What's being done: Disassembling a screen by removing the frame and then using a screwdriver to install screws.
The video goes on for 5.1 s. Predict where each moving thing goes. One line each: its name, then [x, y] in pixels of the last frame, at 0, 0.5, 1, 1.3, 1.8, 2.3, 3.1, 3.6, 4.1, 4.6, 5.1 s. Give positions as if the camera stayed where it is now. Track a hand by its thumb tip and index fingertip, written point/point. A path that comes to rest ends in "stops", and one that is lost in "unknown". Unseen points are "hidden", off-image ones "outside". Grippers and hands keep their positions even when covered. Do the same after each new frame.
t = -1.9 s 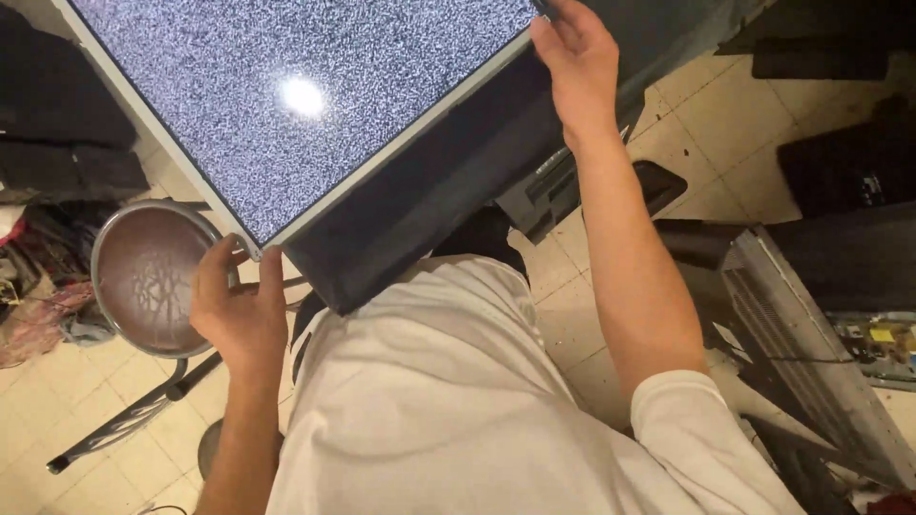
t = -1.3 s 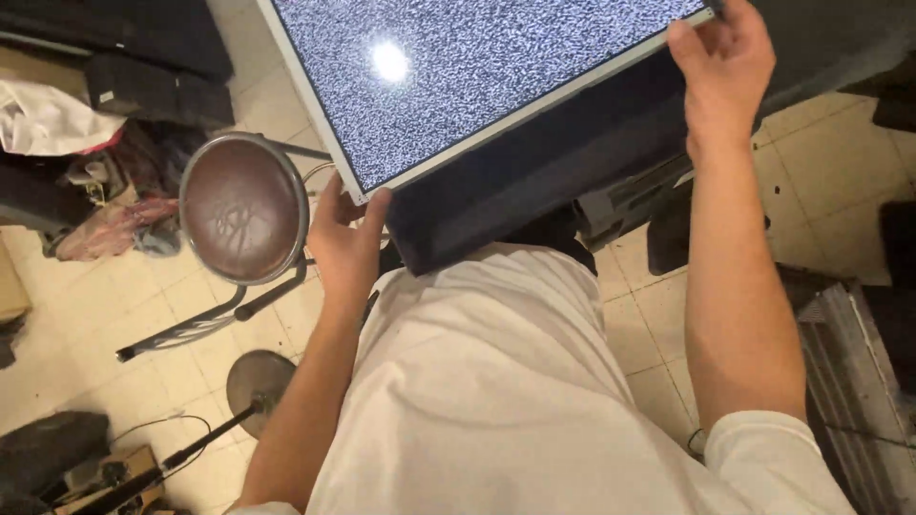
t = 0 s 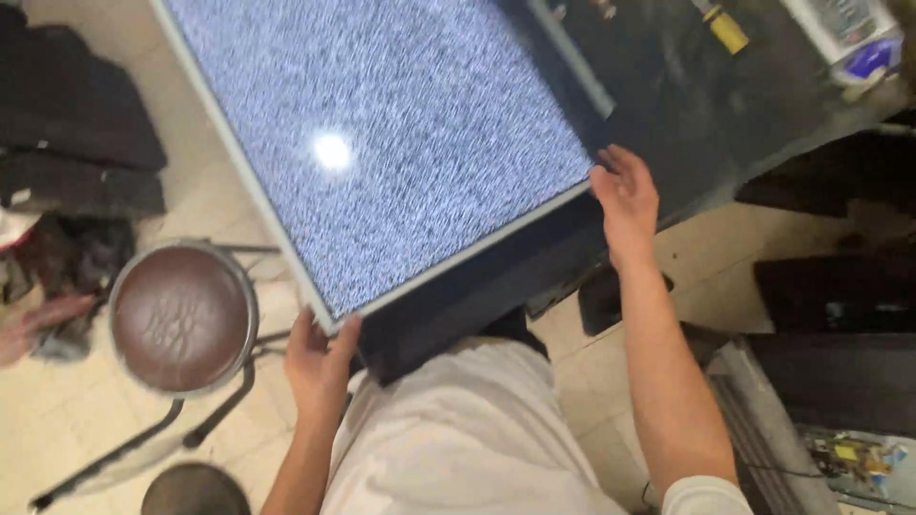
long silver metal frame strip: [571, 59] outside outside outside outside outside outside outside outside outside outside
left hand: [354, 320]/[309, 310] [273, 308]/[227, 297] [237, 317]/[200, 313] [222, 254]/[191, 231] outside outside outside outside stops
right hand: [595, 170]/[612, 147] [559, 79]/[578, 69] [571, 60]/[579, 70] [589, 33]/[589, 32] [610, 97]/[625, 89] [590, 132]/[603, 101] [630, 171]/[627, 169] [612, 174]/[603, 174] [615, 177]/[611, 163] [606, 181]/[612, 163] [601, 182]/[604, 162]

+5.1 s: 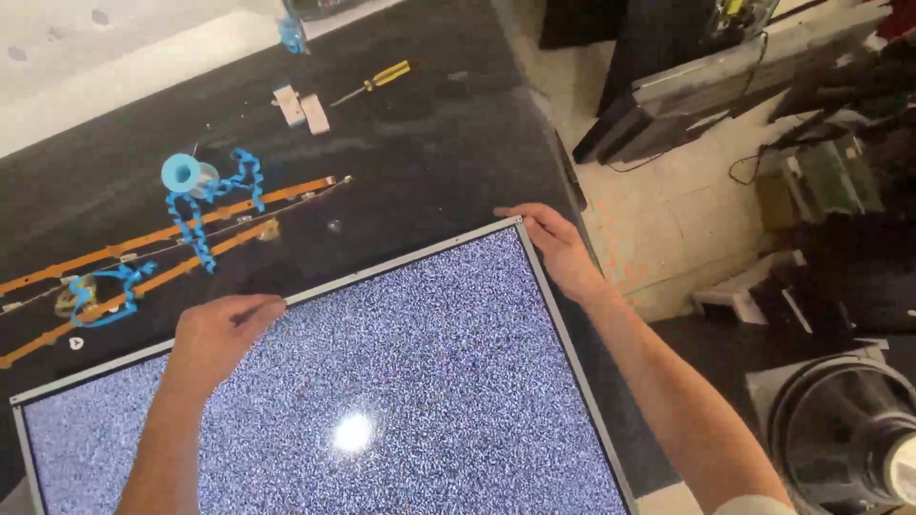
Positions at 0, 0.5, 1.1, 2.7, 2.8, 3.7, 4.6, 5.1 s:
long silver metal frame strip: [291, 299] [287, 304] [298, 301] [282, 299] [275, 303] [263, 312] [224, 348] [134, 386]
left hand: [281, 304]/[275, 300] [279, 308]/[272, 300] [259, 306]/[260, 315] [29, 386]/[37, 381] [25, 391]/[35, 385] [182, 365]/[177, 339] [140, 390]/[120, 361] outside

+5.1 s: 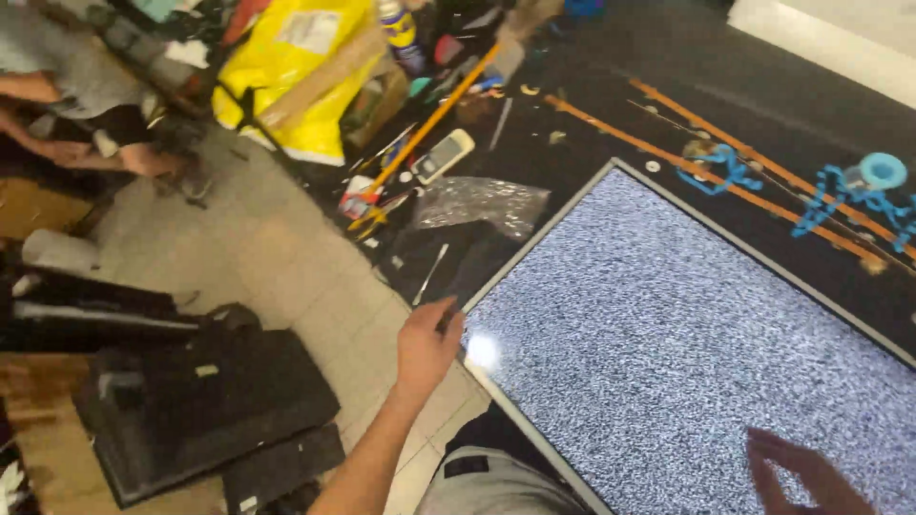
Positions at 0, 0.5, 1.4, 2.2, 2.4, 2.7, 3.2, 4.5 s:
clear plastic bag: [482, 205] [482, 205] [476, 181] [422, 237] [446, 244] [431, 249] [388, 215] [391, 156]
left hand: [459, 314]/[455, 297] [425, 273]/[429, 257] [429, 195]/[430, 194] [437, 183]/[460, 203] [431, 195]/[451, 213] [392, 215]/[397, 225] [351, 161]/[345, 181] [362, 71]/[347, 86]
right hand: [750, 460]/[746, 441] [564, 431]/[556, 423] [465, 190]/[493, 215] [395, 170]/[405, 160] [459, 182]/[472, 181] [471, 242]/[481, 235] [457, 228]/[454, 219] [469, 200]/[454, 194]

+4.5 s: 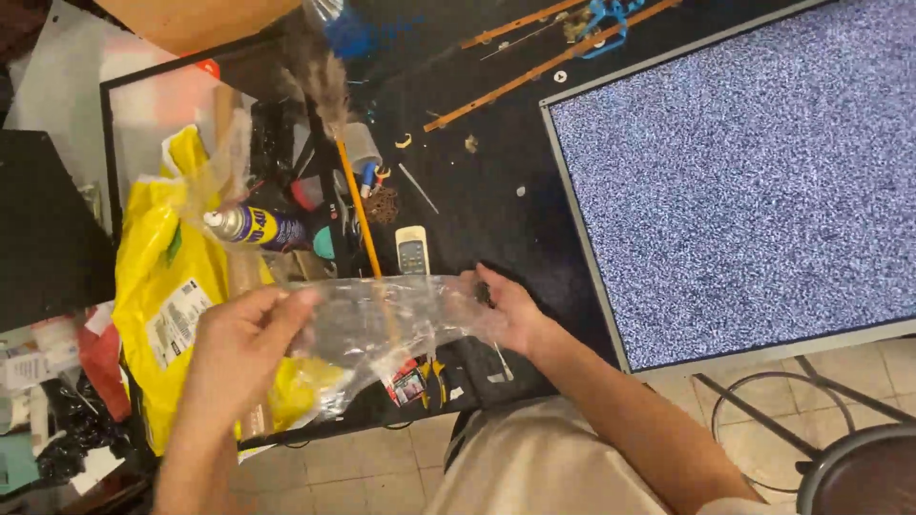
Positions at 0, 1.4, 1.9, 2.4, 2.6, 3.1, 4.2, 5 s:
clear plastic bag: [394, 318] [367, 211] stops
handful of small black screws: [481, 292] [488, 302] [490, 301] [493, 297] [493, 298] [494, 301] [490, 311] [496, 311]
left hand: [308, 293]/[310, 321] [481, 310]/[472, 303] [471, 319]/[467, 312] [483, 307]/[478, 300] [485, 308]/[482, 301] [464, 310]/[466, 309] [470, 302]/[487, 295] [420, 273]/[431, 277]
right hand: [480, 264]/[462, 275] [501, 274]/[464, 265] [501, 273]/[464, 264] [503, 270]/[466, 260] [503, 271]/[468, 260] [498, 273]/[464, 263] [491, 281]/[460, 272] [493, 284]/[459, 278]

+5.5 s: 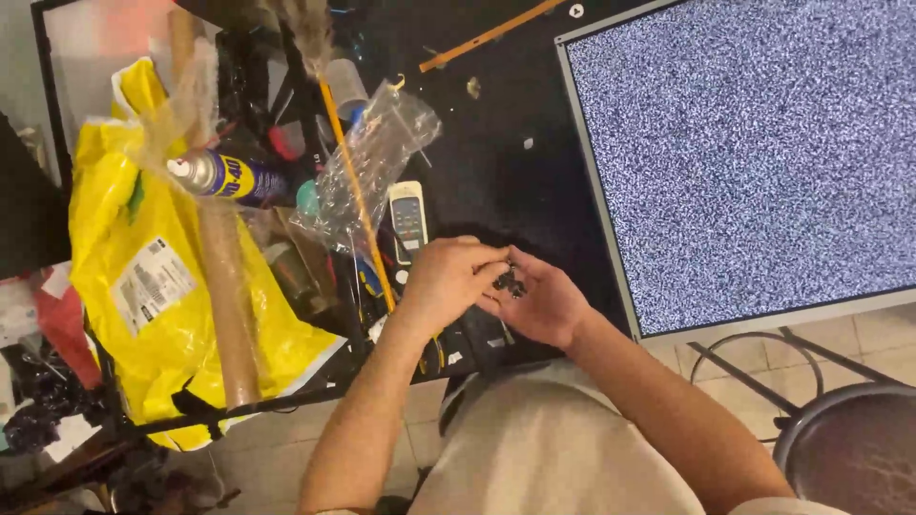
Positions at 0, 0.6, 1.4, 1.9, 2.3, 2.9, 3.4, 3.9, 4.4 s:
handful of small black screws: [510, 282] [509, 277] [517, 278] [513, 271] [510, 276] [512, 272] [510, 273] [528, 277] [553, 306]
left hand: [499, 263]/[510, 253] [457, 248]/[466, 255] [502, 275]/[506, 269] [521, 296]/[513, 282] [522, 296]/[511, 290] [509, 289]/[506, 300] [526, 296]/[517, 288] [490, 286]/[494, 283] [430, 286]/[436, 307]
right hand: [509, 245]/[496, 252] [519, 230]/[465, 238] [538, 224]/[472, 237] [553, 223]/[483, 226] [547, 230]/[480, 232] [549, 226]/[480, 227] [549, 228]/[478, 230] [548, 240]/[506, 237] [564, 277]/[537, 273]

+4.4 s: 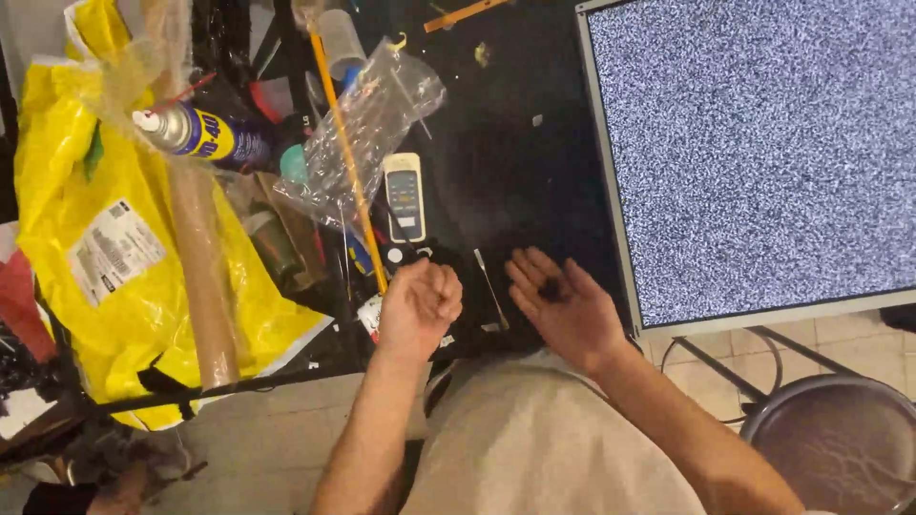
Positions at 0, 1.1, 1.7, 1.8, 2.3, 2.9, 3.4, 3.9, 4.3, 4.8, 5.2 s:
handful of small black screws: [551, 290] hidden [516, 189] [510, 195] [500, 196] [490, 197] stops
left hand: [426, 265]/[433, 287] [452, 178]/[447, 186] [424, 299]/[432, 315] [427, 303]/[435, 315] [429, 305]/[438, 314] [415, 299]/[436, 310] [450, 287]/[472, 313] [455, 299]/[466, 326] [413, 295]/[450, 303] [437, 296]/[465, 275] [530, 440]/[536, 311]
right hand: [565, 262]/[536, 256] [524, 159]/[507, 196] [538, 156]/[492, 154] [534, 159]/[489, 154] [521, 169]/[481, 144] [508, 192]/[507, 184] [497, 193]/[499, 190] [489, 233]/[497, 246] [488, 207]/[495, 217] [471, 285]/[457, 286] [514, 298]/[493, 280]

